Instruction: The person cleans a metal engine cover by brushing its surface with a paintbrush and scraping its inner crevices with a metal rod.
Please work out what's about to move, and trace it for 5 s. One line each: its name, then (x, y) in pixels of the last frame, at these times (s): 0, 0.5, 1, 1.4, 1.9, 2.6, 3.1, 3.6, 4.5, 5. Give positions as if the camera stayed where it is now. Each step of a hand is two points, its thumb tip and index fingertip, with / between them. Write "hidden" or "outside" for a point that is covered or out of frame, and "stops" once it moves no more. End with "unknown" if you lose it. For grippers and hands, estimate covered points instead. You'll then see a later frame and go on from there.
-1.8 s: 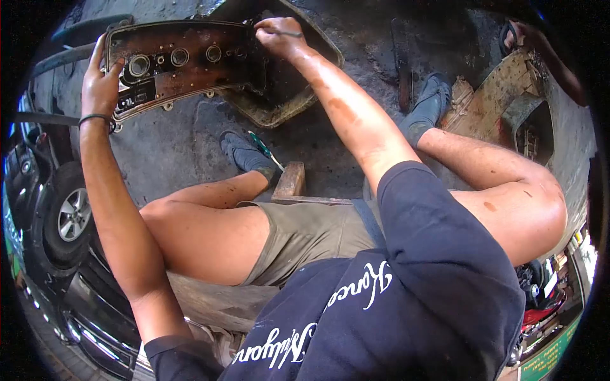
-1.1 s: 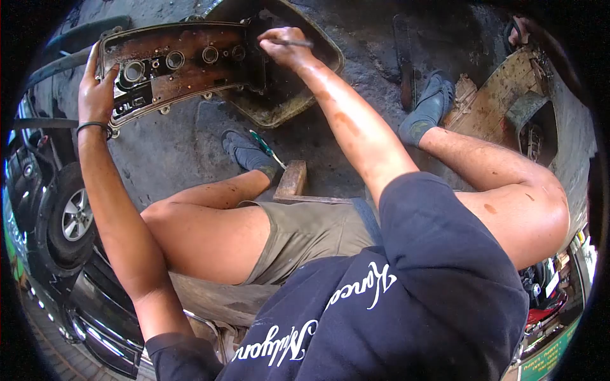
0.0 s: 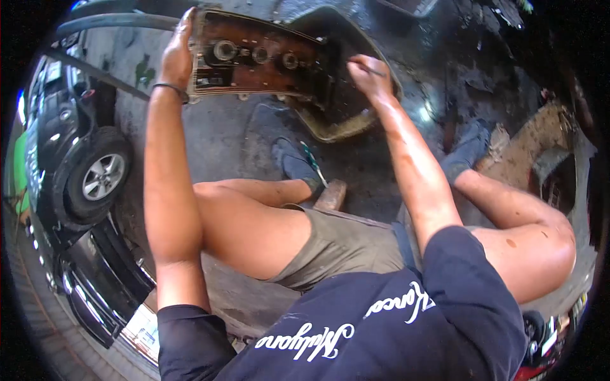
oily metal engine valve cover: (261, 59) (262, 66) (268, 71) (267, 69) (263, 68) (257, 71) (258, 72) (260, 75) stops
paintbrush with long metal rod handle: (364, 68) (374, 73) (252, 26) (301, 13) (294, 24) (369, 75) (267, 131) (272, 125) (278, 46) (286, 64)
left hand: (195, 28)/(192, 12) (201, 34)/(196, 17) (204, 38)/(195, 18) (202, 40)/(200, 22) (193, 43)/(192, 24) (188, 53)/(189, 35) (182, 50)/(185, 33) (186, 55)/(187, 37) stops
right hand: (348, 66)/(349, 63) (345, 73)/(346, 76) (266, 14)/(262, 18) (280, 16)/(279, 25) (273, 24)/(272, 30) (339, 69)/(338, 66) (241, 121)/(239, 114) (253, 110)/(247, 101) (232, 45)/(225, 56) (241, 62)/(228, 72)

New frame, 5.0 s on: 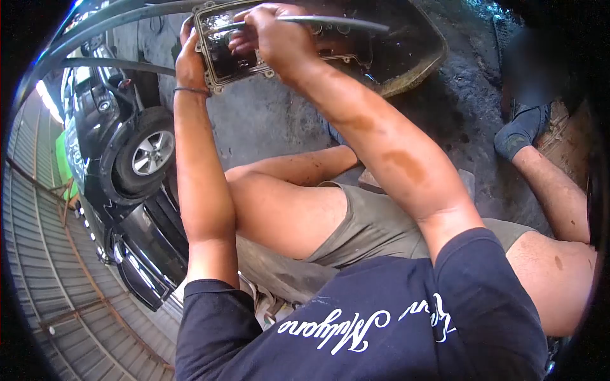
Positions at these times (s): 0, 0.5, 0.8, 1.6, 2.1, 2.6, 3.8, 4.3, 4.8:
oily metal engine valve cover: (284, 40) (280, 39) (287, 34) (284, 32) (287, 28) (285, 27) (295, 28) stops
paintbrush with long metal rod handle: (297, 19) (321, 26) (341, 43) (310, 63) (323, 60) (312, 103) (312, 116) (320, 113) (322, 115)
left hand: (196, 31)/(199, 18) (205, 27)/(202, 11) (211, 23)/(205, 3) (210, 7)/outside (215, 10)/outside (216, 5)/outside outside outside (213, 3)/outside
right hand: (246, 26)/(235, 38) (274, 39)/(265, 53) (296, 44)/(285, 57) (258, 61)/(254, 63) (281, 52)/(277, 57) (269, 79)/(265, 72) (290, 97)/(281, 86) (293, 97)/(282, 88) (274, 95)/(259, 88)

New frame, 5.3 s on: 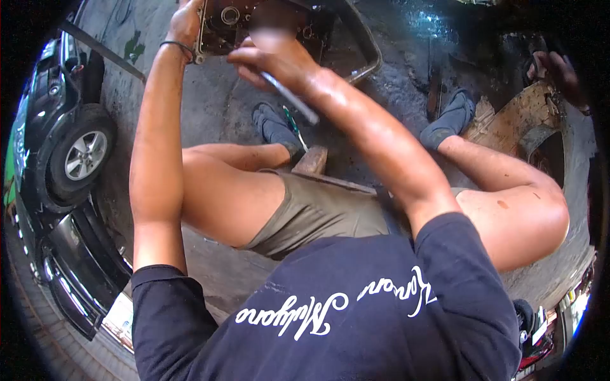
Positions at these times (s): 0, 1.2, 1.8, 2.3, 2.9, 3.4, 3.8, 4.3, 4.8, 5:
oily metal engine valve cover: (263, 27) (256, 26) (259, 26) (262, 25) (262, 25) (261, 26) (264, 23) (272, 17) (273, 9) (270, 13)
paintbrush with long metal rod handle: (274, 84) (312, 37) (327, 6) (310, 43) (320, 9) (368, 36) (328, 75) (337, 67) (327, 58) (327, 58)
right hand: (237, 66)/(229, 58) (258, 30)/(249, 39) outside/(278, 9) (263, 22)/(263, 35) (267, 12)/(265, 24) (329, 20)/(320, 21) (306, 59)/(305, 57) (353, 64)/(341, 42) (447, 37)/(429, 4) (413, 80)/(393, 46)

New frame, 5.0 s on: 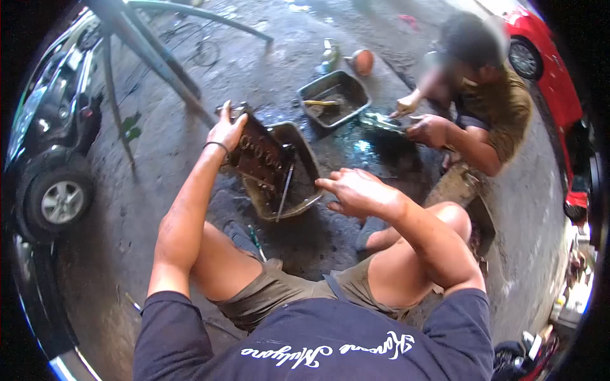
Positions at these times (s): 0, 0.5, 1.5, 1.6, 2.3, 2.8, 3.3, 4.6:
oily metal engine valve cover: (259, 154) (247, 149) (241, 150) (241, 150) (249, 148) stops
left hand: (246, 115)/(225, 100) (211, 104)/(199, 104) (211, 106)/(205, 108) (212, 106)/(205, 108) (224, 104)/(211, 107) (227, 103)/(212, 107) (219, 103)/(208, 106) (224, 105)/(207, 107)
right hand: (340, 203)/(330, 185) (348, 212)/(341, 195) (352, 224)/(348, 214) (353, 224)/(349, 213) (356, 225)/(351, 210) (354, 224)/(350, 207) (356, 222)/(352, 206) (344, 212)/(340, 200)

